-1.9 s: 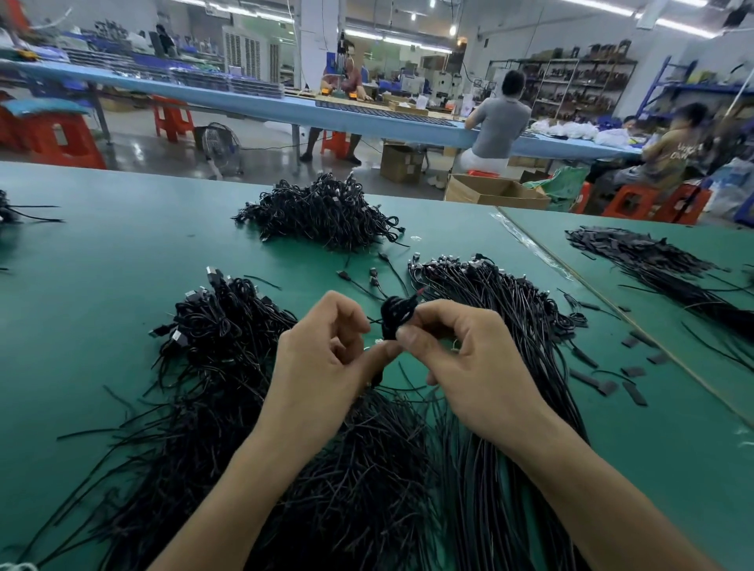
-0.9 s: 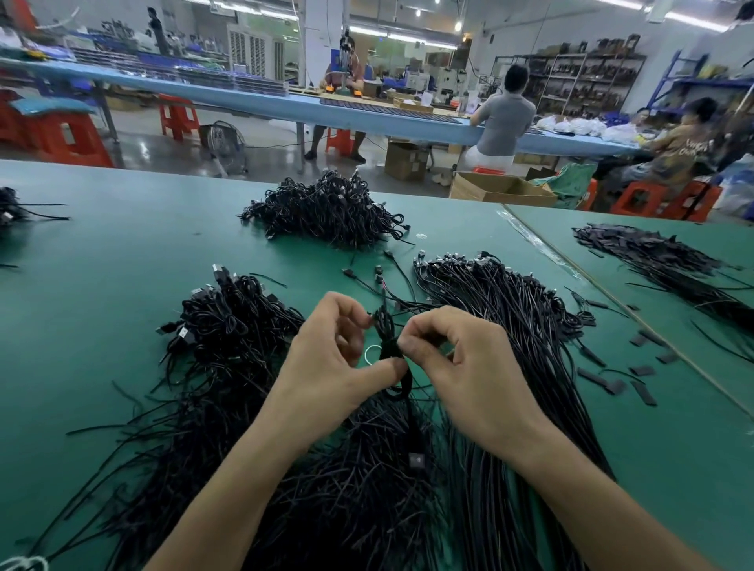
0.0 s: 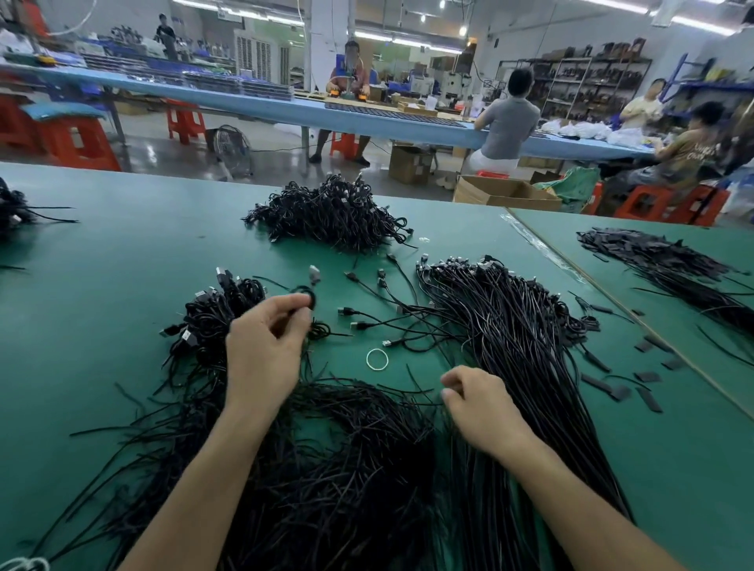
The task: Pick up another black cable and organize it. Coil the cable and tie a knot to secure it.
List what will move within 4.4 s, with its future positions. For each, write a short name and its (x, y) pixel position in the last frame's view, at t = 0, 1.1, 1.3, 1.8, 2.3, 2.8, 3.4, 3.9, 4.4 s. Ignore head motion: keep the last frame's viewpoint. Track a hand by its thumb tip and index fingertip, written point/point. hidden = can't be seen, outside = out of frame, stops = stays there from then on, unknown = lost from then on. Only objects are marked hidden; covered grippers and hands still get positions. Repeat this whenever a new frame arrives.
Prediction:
black USB cable: hidden (374, 355) (380, 325) (382, 328) (366, 385) (396, 351) (355, 350) (356, 364) (375, 345)
left hand: (310, 315)/(312, 294) (377, 345)/(390, 351) (324, 300)/(310, 342) (376, 328)/(344, 350) (387, 301)/(405, 358) (398, 313)/(400, 389) (351, 289)/(385, 281) (385, 297)/(371, 356) (389, 321)/(411, 348)
right hand: (442, 385)/(439, 375) (383, 358)/(393, 394) (471, 324)/(480, 354) (409, 330)/(399, 345) (384, 374)/(391, 402) (397, 330)/(403, 336) (368, 373)/(385, 395) (398, 312)/(396, 347) (377, 378)/(393, 397)

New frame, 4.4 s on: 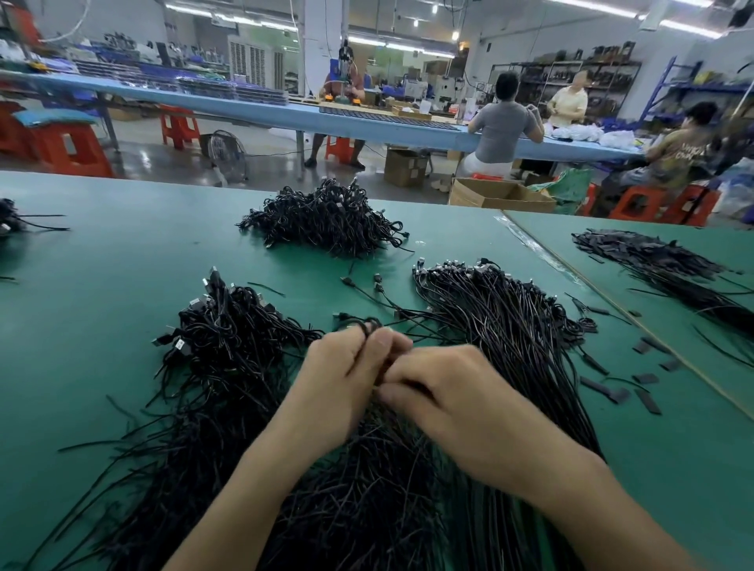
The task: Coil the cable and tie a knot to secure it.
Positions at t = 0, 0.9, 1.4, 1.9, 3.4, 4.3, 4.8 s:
black USB cable: (371, 353) (385, 394) (346, 371) (340, 377) (353, 347) (379, 398) (373, 417)
left hand: (386, 328)/(408, 356) (390, 321)/(407, 386) (342, 302)/(354, 354) (325, 297)/(347, 356) (334, 293)/(402, 309) (441, 449)/(431, 418) (420, 444)/(412, 433)
right hand: (374, 387)/(390, 406) (390, 359)/(397, 354) (410, 439)/(394, 430) (402, 439)/(400, 435) (373, 358)/(374, 359) (384, 381)/(378, 383) (383, 401)/(370, 398)

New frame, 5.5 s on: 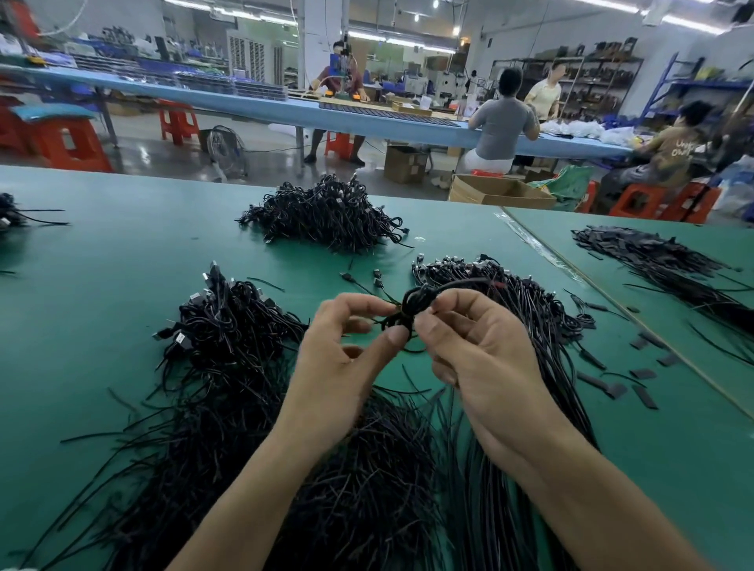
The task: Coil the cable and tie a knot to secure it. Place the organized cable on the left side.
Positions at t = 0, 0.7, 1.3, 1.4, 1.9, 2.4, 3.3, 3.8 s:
black USB cable: (410, 308) (402, 366) (392, 344) (400, 350) (402, 336) (396, 338) (234, 295) (230, 291)
left hand: (405, 327)/(392, 311) (415, 327)/(411, 327) (365, 318)/(375, 312) (376, 313)/(384, 316) (402, 346)/(378, 337) (410, 379)/(409, 299) (274, 327)/(253, 301) (372, 378)/(386, 324)
right hand: (413, 319)/(427, 313) (405, 353)/(430, 346) (397, 362)/(421, 353) (402, 360)/(427, 351) (409, 338)/(444, 330) (398, 358)/(430, 359) (464, 388)/(465, 388) (388, 355)/(374, 372)

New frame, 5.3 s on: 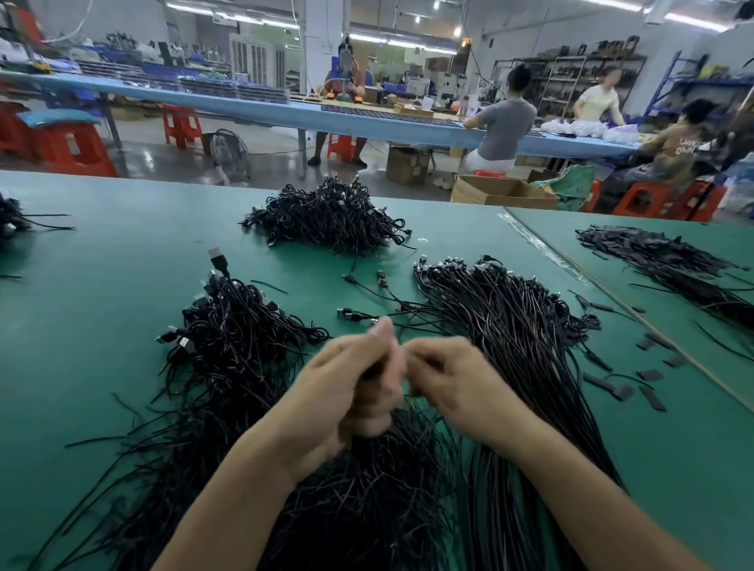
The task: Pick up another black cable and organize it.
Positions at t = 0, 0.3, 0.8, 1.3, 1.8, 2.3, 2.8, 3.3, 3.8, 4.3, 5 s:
black USB cable: (375, 371) (352, 379) (338, 381) (384, 350) (344, 363) (391, 388) (377, 411) (383, 399) (355, 370) (348, 362) (365, 352)
black twist tie: hidden hidden hidden hidden hidden hidden hidden hidden hidden (444, 419) (347, 348)
left hand: (389, 317)/(391, 388) (342, 303)/(381, 316) (363, 303)/(346, 366) (391, 328)/(413, 355) (354, 293)/(365, 333) (400, 338)/(404, 393) (405, 344)/(360, 404) (402, 339)/(431, 368) (355, 307)/(365, 370) (346, 302)/(351, 370) (347, 304)/(396, 344)
right hand: (386, 355)/(389, 383) (374, 385)/(389, 408) (380, 326)/(386, 372) (383, 362)/(389, 370) (379, 338)/(375, 366) (388, 378)/(395, 379) (394, 376)/(404, 368) (386, 359)/(394, 358) (425, 392)/(415, 397) (442, 415)/(444, 411) (387, 368)/(376, 368)

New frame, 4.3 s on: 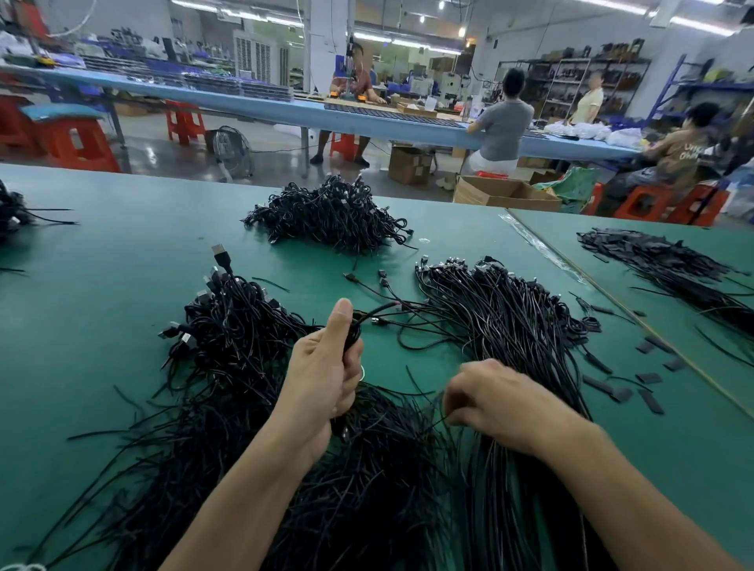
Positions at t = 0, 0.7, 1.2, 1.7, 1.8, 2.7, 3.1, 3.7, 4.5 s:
black USB cable: (350, 359) (367, 349) (372, 393) (393, 408) (393, 411) (382, 366) (386, 325) (404, 369) (391, 352)
black twist tie: (443, 418) (349, 346) (349, 350) hidden hidden hidden hidden hidden hidden
left hand: (349, 300)/(352, 367) (350, 302)/(398, 342) (387, 339)/(381, 382) (451, 464)/(420, 434) (444, 464)/(418, 438) (397, 356)/(427, 342) (388, 325)/(375, 312) (396, 361)/(439, 365) (383, 314)/(421, 328)
right hand: (441, 414)/(443, 410) (388, 366)/(378, 366) (381, 380)/(381, 380) (390, 401)/(388, 387) (384, 404)/(378, 379) (403, 336)/(409, 334) (394, 335)/(421, 328) (413, 336)/(445, 327) (398, 361)/(444, 357)

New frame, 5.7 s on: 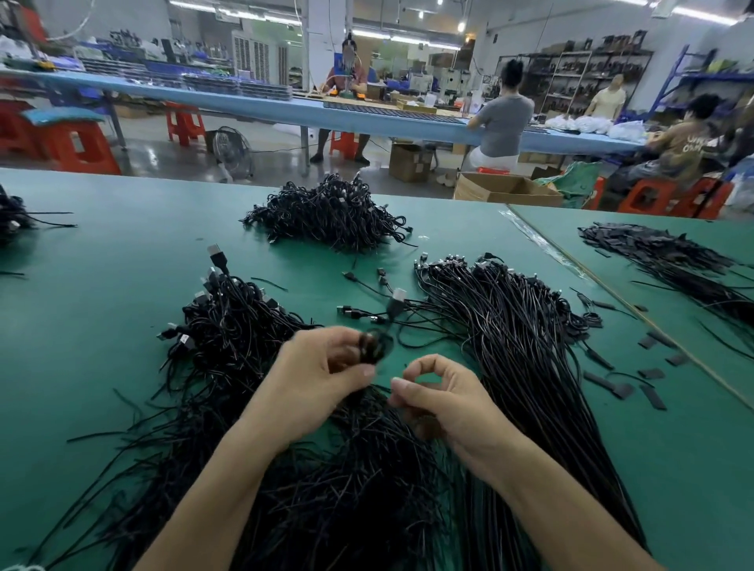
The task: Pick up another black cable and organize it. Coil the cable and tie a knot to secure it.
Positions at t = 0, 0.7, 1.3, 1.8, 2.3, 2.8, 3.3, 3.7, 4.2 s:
black USB cable: (375, 345) (232, 308) hidden hidden hidden hidden hidden hidden hidden
black USB cable: hidden (413, 340) (384, 315) (351, 385) (374, 351) (350, 367) (354, 349) (366, 377) (369, 355)
left hand: (374, 371)/(379, 340) (282, 330)/(285, 298) (378, 344)/(337, 376) (355, 297)/(360, 365) (383, 338)/(391, 378) (343, 301)/(329, 360) (366, 321)/(385, 314) (370, 316)/(355, 383) (377, 327)/(395, 359)
right hand: (389, 386)/(406, 380) (415, 334)/(417, 362) (442, 279)/(428, 302) (383, 355)/(386, 383) (390, 364)/(394, 393) (382, 328)/(383, 359) (372, 358)/(384, 395) (387, 319)/(387, 342) (370, 390)/(386, 410)

